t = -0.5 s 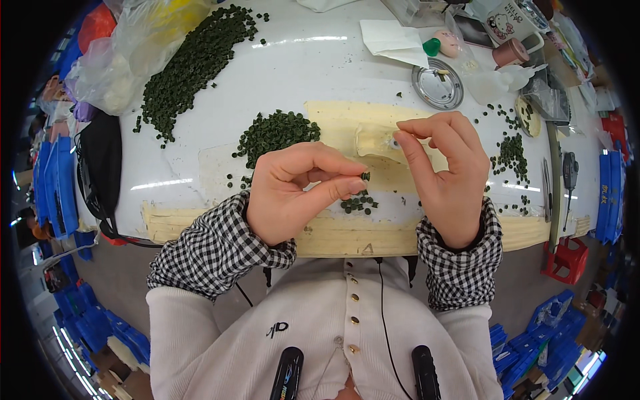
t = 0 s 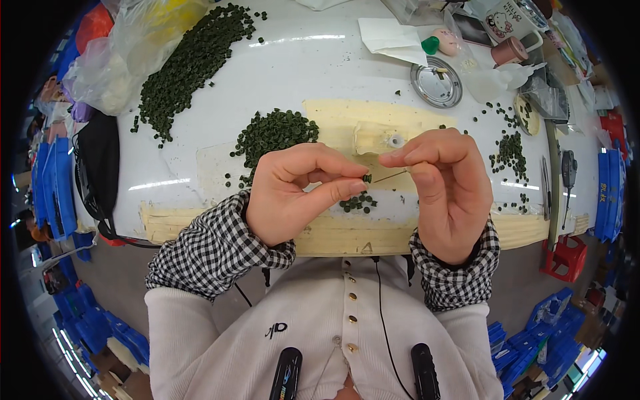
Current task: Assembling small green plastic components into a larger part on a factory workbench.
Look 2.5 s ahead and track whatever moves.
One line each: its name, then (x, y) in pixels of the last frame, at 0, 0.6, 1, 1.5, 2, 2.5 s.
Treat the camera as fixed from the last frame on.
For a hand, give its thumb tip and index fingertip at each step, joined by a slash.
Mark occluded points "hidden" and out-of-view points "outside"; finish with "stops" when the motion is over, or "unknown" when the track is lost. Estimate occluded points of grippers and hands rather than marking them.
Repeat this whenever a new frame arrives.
small green plastic component: (367, 178) (367, 179) (367, 178) (360, 165) (360, 170) hidden
needle applicator with tan handle: (402, 172) (391, 173) (400, 135) stops
left hand: (351, 191)/(361, 174) (352, 190)/(358, 176) (352, 188)/(360, 173) (344, 179)/(352, 161) (343, 179)/(357, 165) (358, 203)/(366, 189)
right hand: (407, 164)/(408, 155) (397, 164)/(400, 157) (411, 134)/(418, 130) (379, 198)/(373, 165) (379, 197)/(367, 168) (422, 188)/(423, 170)

